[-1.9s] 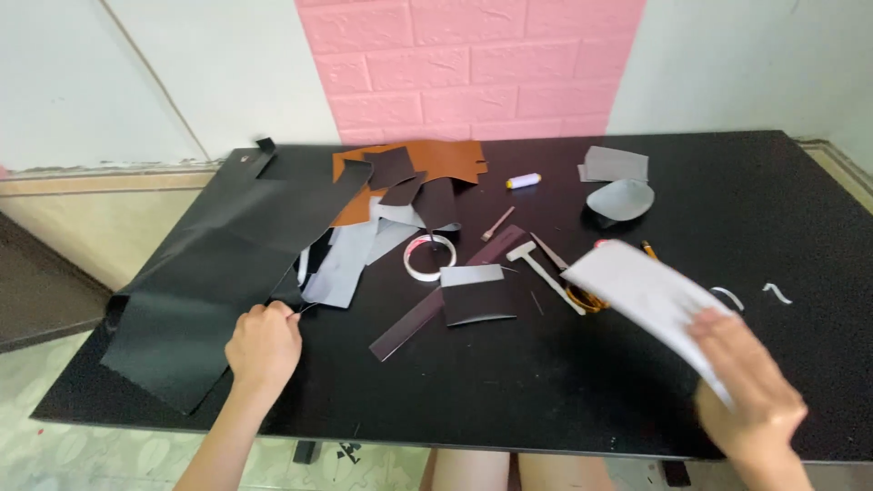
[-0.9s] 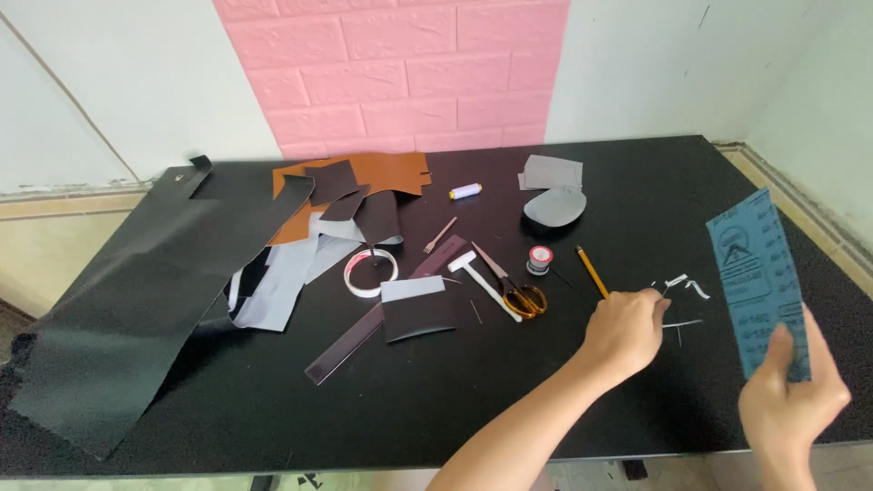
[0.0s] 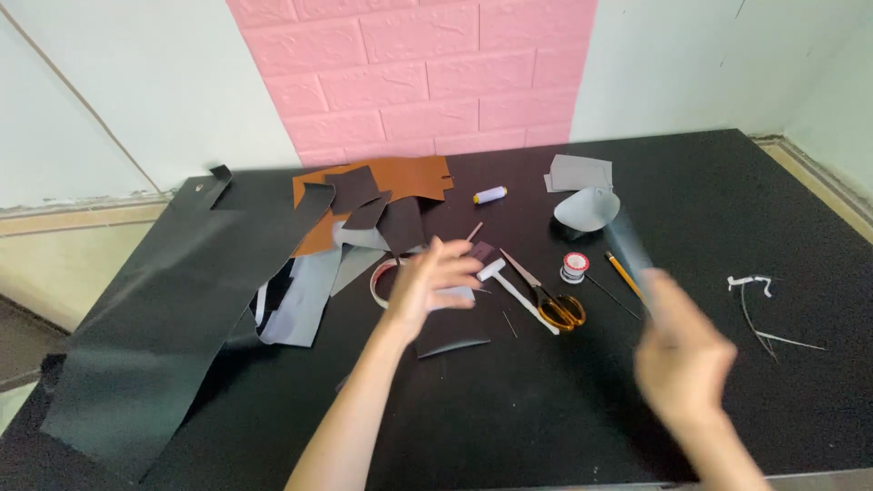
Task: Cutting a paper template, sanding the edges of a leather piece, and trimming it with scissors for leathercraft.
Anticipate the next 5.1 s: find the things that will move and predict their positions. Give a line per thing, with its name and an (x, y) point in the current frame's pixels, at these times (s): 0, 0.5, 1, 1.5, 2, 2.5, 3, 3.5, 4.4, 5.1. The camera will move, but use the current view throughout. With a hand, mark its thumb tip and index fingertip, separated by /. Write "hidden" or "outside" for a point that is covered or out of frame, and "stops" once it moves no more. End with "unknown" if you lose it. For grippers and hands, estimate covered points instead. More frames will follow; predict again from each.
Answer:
sandpaper sheet, white with blue back: (636, 266) (427, 246) (419, 243) (360, 226) (346, 224) (370, 229) stops
orange-handled scissors: (546, 296) (540, 293) (543, 293) (493, 272) (478, 297) (466, 307) (465, 312) stops
left hand: (438, 241)/(472, 247) (427, 242)/(411, 223) (422, 234)/(408, 233) (357, 217)/(346, 221) (340, 223)/(328, 214) (358, 225)/(359, 226) (360, 226)/(357, 220) (364, 228)/(356, 220) (363, 226)/(357, 218) (360, 216)/(357, 228)
right hand: (659, 313)/(649, 279) (547, 314)/(545, 287) (548, 324)/(560, 295) (497, 305)/(490, 268) (480, 314)/(463, 298) (470, 322)/(447, 306) (468, 327)/(444, 307) (467, 326)/(443, 305) (464, 340)/(451, 310) (468, 348)/(461, 311)

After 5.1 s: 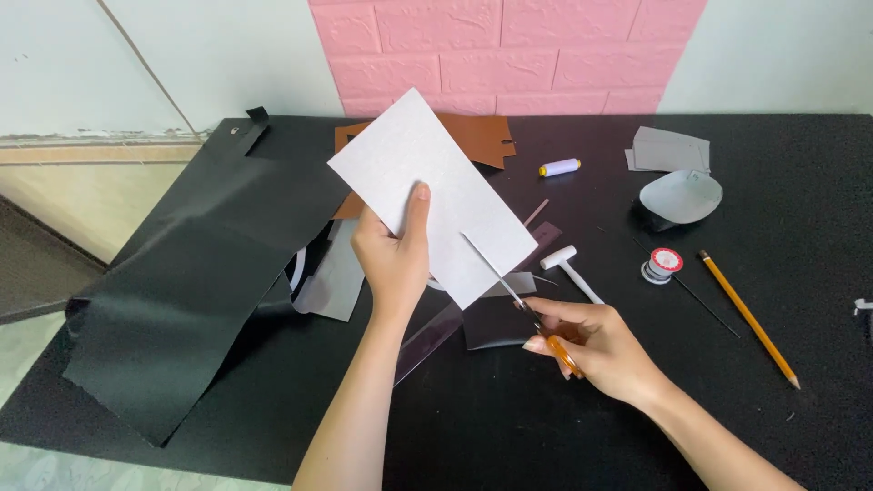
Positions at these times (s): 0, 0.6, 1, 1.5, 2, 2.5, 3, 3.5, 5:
sandpaper sheet, white with blue back: (432, 196) (471, 224) (455, 161) (500, 173) (509, 175) (504, 176) (459, 195) (634, 174) (788, 231)
small blue and white sandpaper square: hidden hidden hidden hidden hidden hidden (583, 248) hidden (471, 207)
orange-handled scissors: (531, 312) (583, 305) (602, 258) (584, 266) (583, 265) (581, 267) (635, 248) (768, 212) (606, 266)
left hand: (425, 181)/(418, 195) (430, 218)/(414, 203) (424, 189)/(406, 185) (467, 205)/(457, 205) (475, 203)/(463, 203) (473, 203)/(461, 203) (441, 210)/(423, 205) (612, 201)/(601, 175) (462, 206)/(457, 203)
right hand: (531, 348)/(523, 303) (588, 337)/(572, 298) (610, 270)/(578, 266) (576, 282)/(563, 259) (575, 286)/(569, 254) (572, 292)/(575, 256) (608, 270)/(634, 242) (759, 234)/(809, 206) (623, 300)/(630, 285)

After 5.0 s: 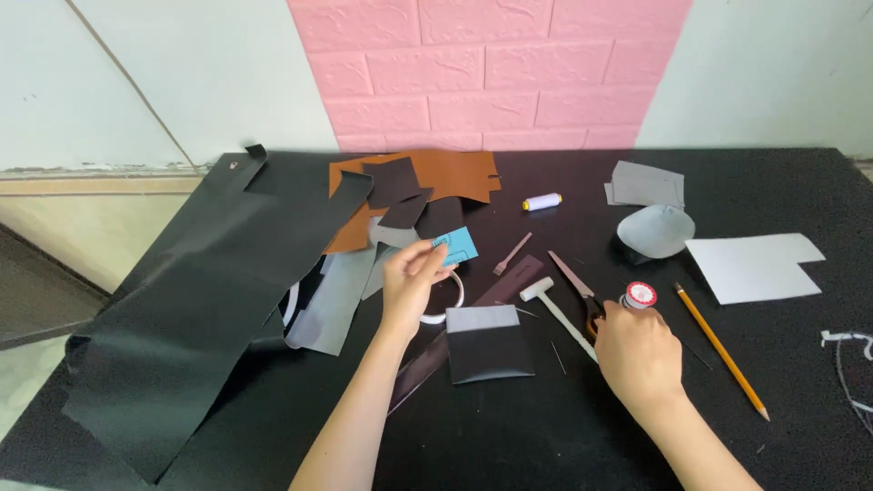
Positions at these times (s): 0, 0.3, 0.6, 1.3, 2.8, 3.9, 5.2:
small blue and white sandpaper square: (456, 247) (457, 251) (446, 253) (481, 253) (517, 286) (539, 305) (507, 291)
orange-handled scissors: (588, 299) (561, 271) stops
black and grey leather card holder: (488, 344) (488, 344) (480, 341) (523, 330) (568, 357) (562, 363) (558, 301)
left hand: (448, 245)/(444, 241) (447, 252)/(443, 243) (436, 249)/(433, 246) (480, 266)/(480, 234) (517, 291)/(525, 275) (539, 318)/(551, 303) (495, 280)/(496, 276)
right hand: (606, 330)/(612, 316) (562, 322)/(567, 297) (468, 388)/(461, 331) (543, 304)/(532, 305) (575, 294)/(560, 299) (566, 299)/(551, 301) (604, 289)/(596, 281)

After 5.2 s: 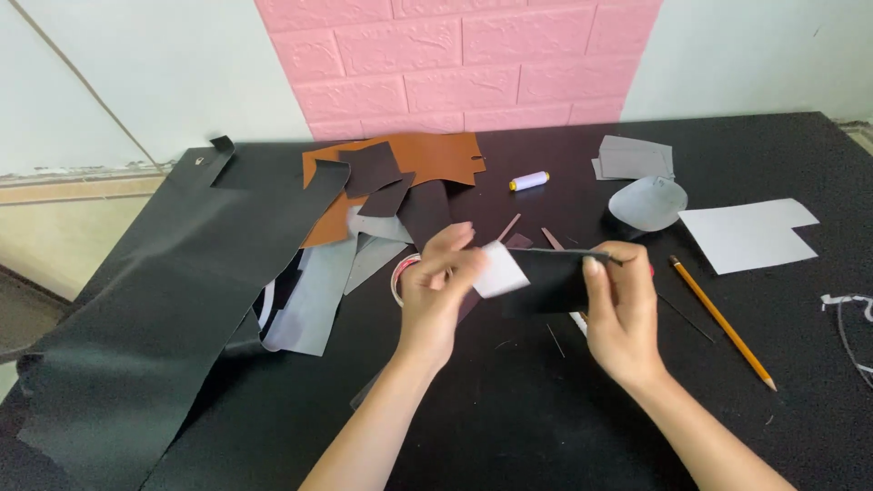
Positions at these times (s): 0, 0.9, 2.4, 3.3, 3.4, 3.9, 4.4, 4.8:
small blue and white sandpaper square: (499, 270) (551, 273) (518, 266) (521, 271) (522, 260) (570, 236) (512, 270) (572, 237)
black and grey leather card holder: (552, 280) (521, 288) (503, 299) (504, 301) (504, 300) (499, 286) (496, 300) (503, 293)
left hand: (485, 261)/(486, 256) (526, 289)/(520, 287) (497, 294)/(512, 279) (492, 296)/(511, 284) (493, 295)/(510, 283) (483, 288)/(501, 275) stops
right hand: (601, 264)/(592, 255) (557, 274)/(553, 258) (552, 299)/(520, 277) (560, 286)/(530, 267) (563, 286)/(535, 267) (600, 263)/(578, 235) (551, 296)/(522, 277) (600, 267)/(582, 247)

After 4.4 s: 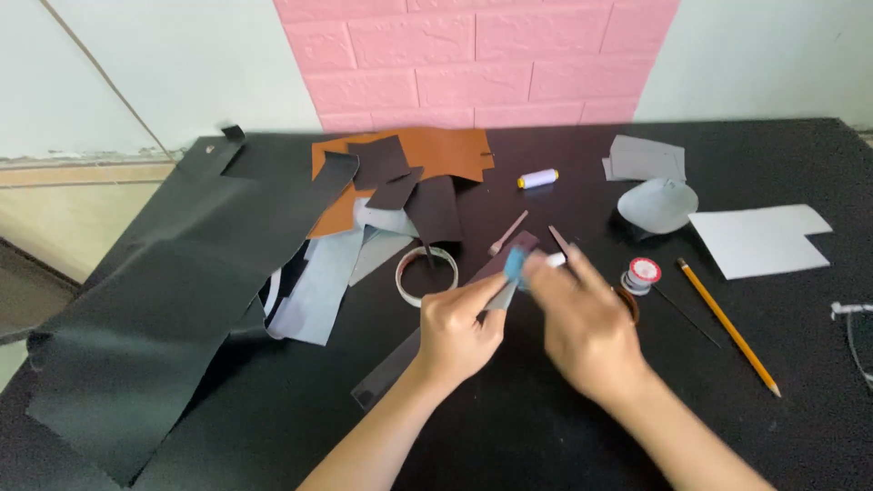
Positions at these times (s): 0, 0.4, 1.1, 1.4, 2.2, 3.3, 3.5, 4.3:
small blue and white sandpaper square: (518, 266) (580, 236) (543, 258) (508, 294) (525, 275) (518, 274) (492, 300) (563, 273)
black and grey leather card holder: (502, 296) (509, 289) (511, 303) (511, 311) (508, 308) (514, 304) (532, 281) (506, 297)
left hand: (491, 287)/(512, 275) (491, 283)/(512, 274) (505, 285)/(526, 274) (490, 293)/(512, 290) (496, 288)/(523, 275) (503, 289)/(508, 307) (523, 300)/(518, 282) (513, 281)/(526, 270)
right hand: (557, 294)/(529, 274) (608, 267)/(590, 246) (561, 287)/(542, 268) (536, 324)/(513, 307) (551, 306)/(523, 289) (542, 307)/(521, 292) (534, 325)/(499, 316) (589, 282)/(573, 280)

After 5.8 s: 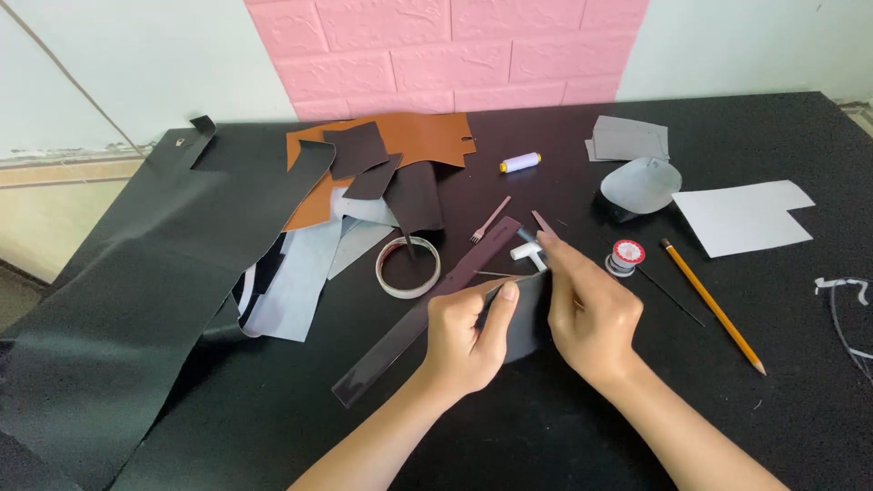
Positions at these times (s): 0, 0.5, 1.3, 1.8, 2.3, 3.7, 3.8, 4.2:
small blue and white sandpaper square: (529, 239) (554, 249) (587, 215) (521, 246) (525, 237) (543, 228) (477, 291) (487, 289)
black and grey leather card holder: (522, 314) (551, 353) (532, 304) (499, 282) (495, 282) (498, 286) (514, 276) (519, 278)
left hand: (508, 283)/(507, 329) (565, 318)/(552, 305) (551, 312)/(552, 299) (513, 280)/(517, 273) (511, 273)/(509, 280) (507, 280)/(510, 276) (499, 287)/(506, 276) (501, 286)/(508, 282)
right hand: (561, 263)/(546, 239) (577, 259)/(563, 251) (607, 233)/(598, 215) (544, 276)/(530, 251) (550, 265)/(529, 249) (581, 264)/(558, 238) (520, 329)/(477, 312) (525, 321)/(485, 310)

